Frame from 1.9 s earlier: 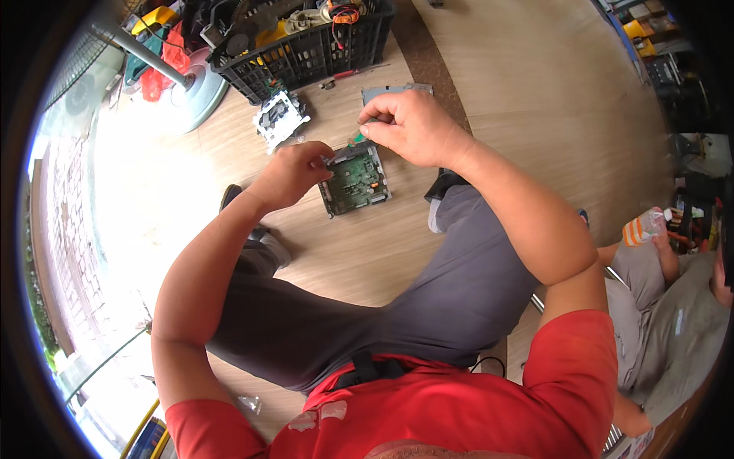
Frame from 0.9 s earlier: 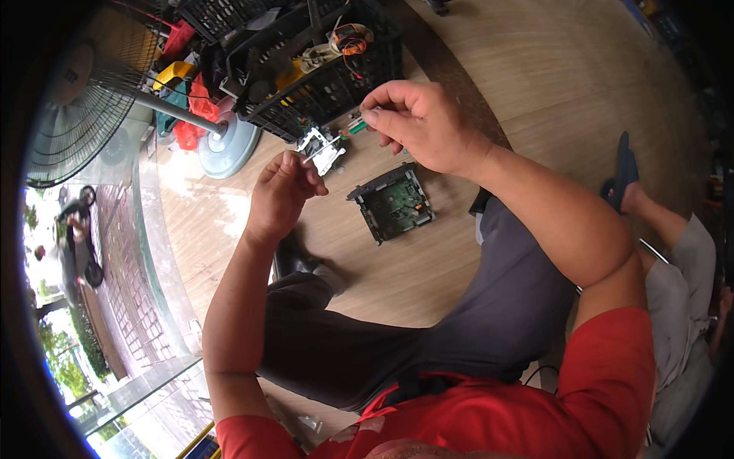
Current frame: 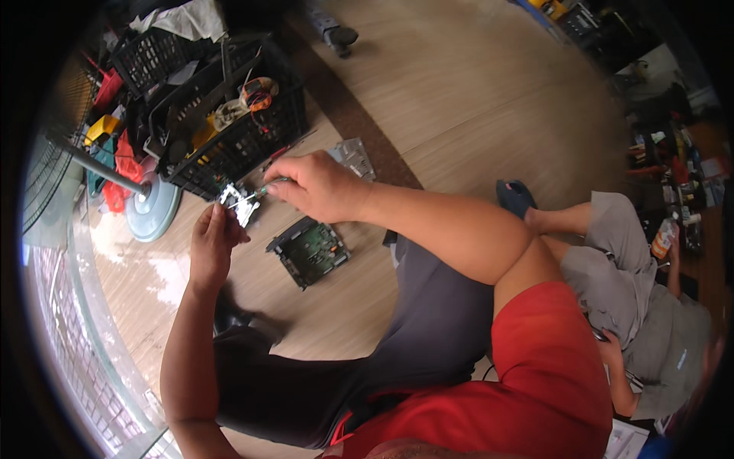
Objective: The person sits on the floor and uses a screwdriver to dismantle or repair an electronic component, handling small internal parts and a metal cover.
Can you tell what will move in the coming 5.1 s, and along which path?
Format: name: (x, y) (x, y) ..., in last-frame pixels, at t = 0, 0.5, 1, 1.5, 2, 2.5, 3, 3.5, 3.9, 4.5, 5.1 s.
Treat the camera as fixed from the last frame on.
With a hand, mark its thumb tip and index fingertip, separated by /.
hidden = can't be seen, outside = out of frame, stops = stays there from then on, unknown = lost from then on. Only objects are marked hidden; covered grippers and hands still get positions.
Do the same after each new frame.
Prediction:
green-handled screwdriver: (259, 192) (263, 179) (254, 186) (274, 186) (270, 191) (273, 189) (281, 185) (273, 190) (261, 185) (258, 189) (244, 184)
left hand: (218, 204)/(232, 215) (222, 206)/(232, 215) (217, 202)/(224, 206) (232, 211)/(232, 207) (237, 218)/(232, 212) (242, 217)/(240, 211) (254, 218)/(252, 213) (250, 219)/(247, 215) (234, 211)/(236, 214) (239, 202)/(241, 207) (243, 192)/(255, 203)
right hand: (272, 190)/(272, 180) (270, 185)/(269, 177) (266, 188)/(270, 187) (282, 196)/(279, 181) (283, 196)/(277, 181) (279, 193)/(283, 180) (286, 188)/(283, 174) (278, 196)/(277, 179) (271, 199)/(269, 186) (283, 202)/(279, 196) (256, 193)/(243, 189)

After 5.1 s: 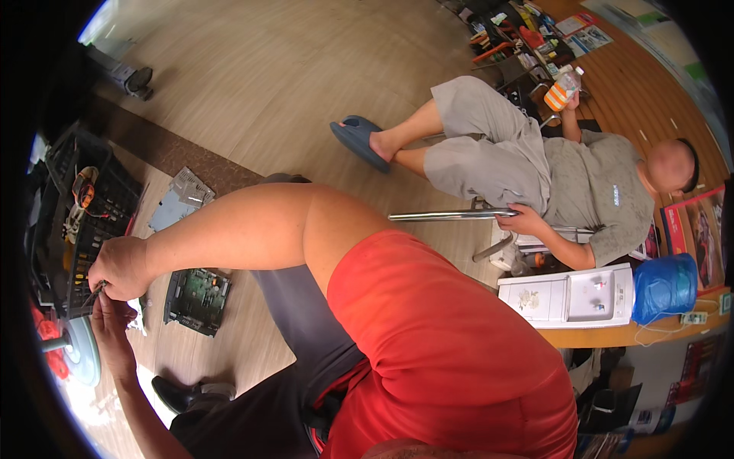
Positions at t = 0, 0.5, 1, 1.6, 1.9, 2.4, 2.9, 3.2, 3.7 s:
left hand: (103, 294)/(117, 296) (97, 283)/(111, 284) (96, 282)/(108, 281) (99, 292)/(109, 284) (85, 292)/(94, 290) (79, 301)/(89, 304) (96, 294)/(102, 286) (103, 290)/(111, 286) (117, 283)/(128, 286)
right hand: (110, 288)/(102, 291) (109, 285)/(104, 281) (108, 289)/(107, 280) (109, 296)/(105, 283) (107, 291)/(105, 269) (109, 286)/(113, 274) (110, 299)/(113, 291) (115, 291)/(119, 284) (112, 272)/(112, 266)

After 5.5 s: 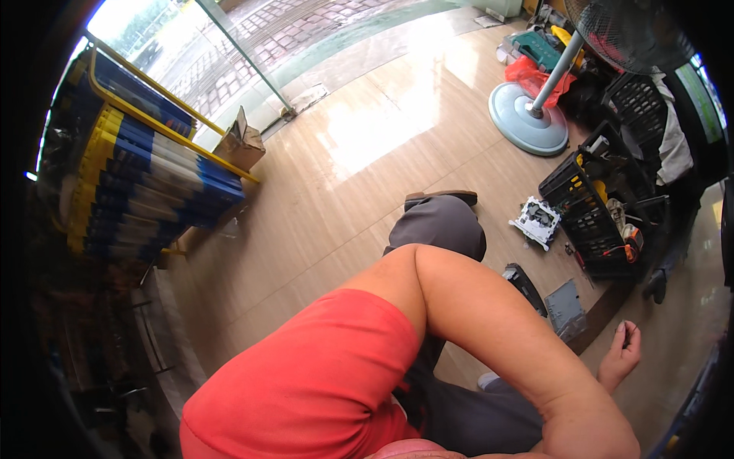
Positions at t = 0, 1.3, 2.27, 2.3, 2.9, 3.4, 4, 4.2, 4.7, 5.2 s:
green-handled screwdriver: hidden (611, 309) (613, 302) (612, 303) (611, 292) (611, 283) (609, 292) (615, 298) (604, 296) (602, 288)
right hand: (623, 327)/(623, 324) (606, 311)/(608, 309) (606, 300)/(608, 298) (606, 300)/(608, 299) (594, 312)/(595, 308) (606, 297)/(604, 294) (604, 302)/(602, 303) (611, 306)/(610, 308) (605, 303)/(605, 304) unknown

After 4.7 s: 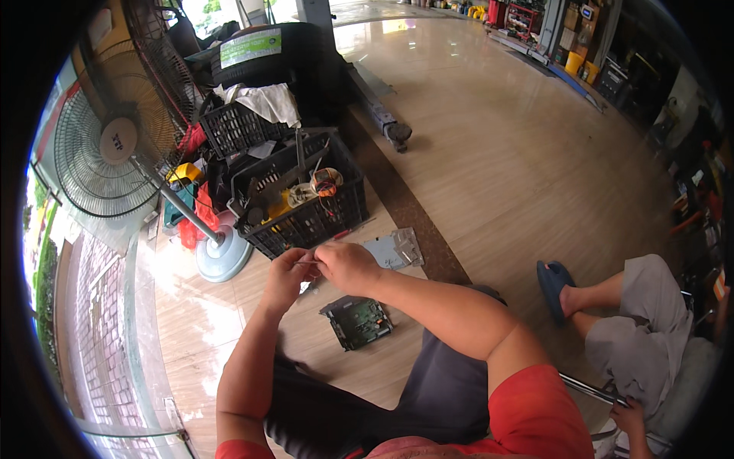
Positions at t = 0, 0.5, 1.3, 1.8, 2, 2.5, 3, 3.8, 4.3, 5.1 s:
left hand: (309, 254)/(316, 259) (314, 257)/(319, 263) (301, 252)/(307, 259) (285, 246)/(295, 255) (292, 249)/(299, 259) (290, 247)/(297, 256) (297, 249)/(302, 257) (312, 255)/(317, 263) stops

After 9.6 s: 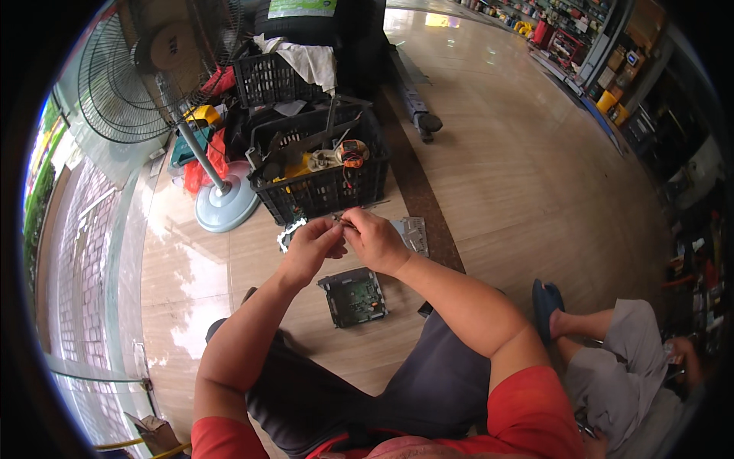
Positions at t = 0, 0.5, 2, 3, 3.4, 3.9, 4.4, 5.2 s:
green-handled screwdriver: (341, 221) (342, 223) (353, 223) stops
left hand: (338, 224)/(344, 233) (336, 228)/(341, 236) (343, 234)/(346, 243) (350, 239)/(345, 242) (347, 243)/(348, 242) (349, 240)/(346, 240) (346, 243)/(346, 239) (342, 246)/(346, 240)

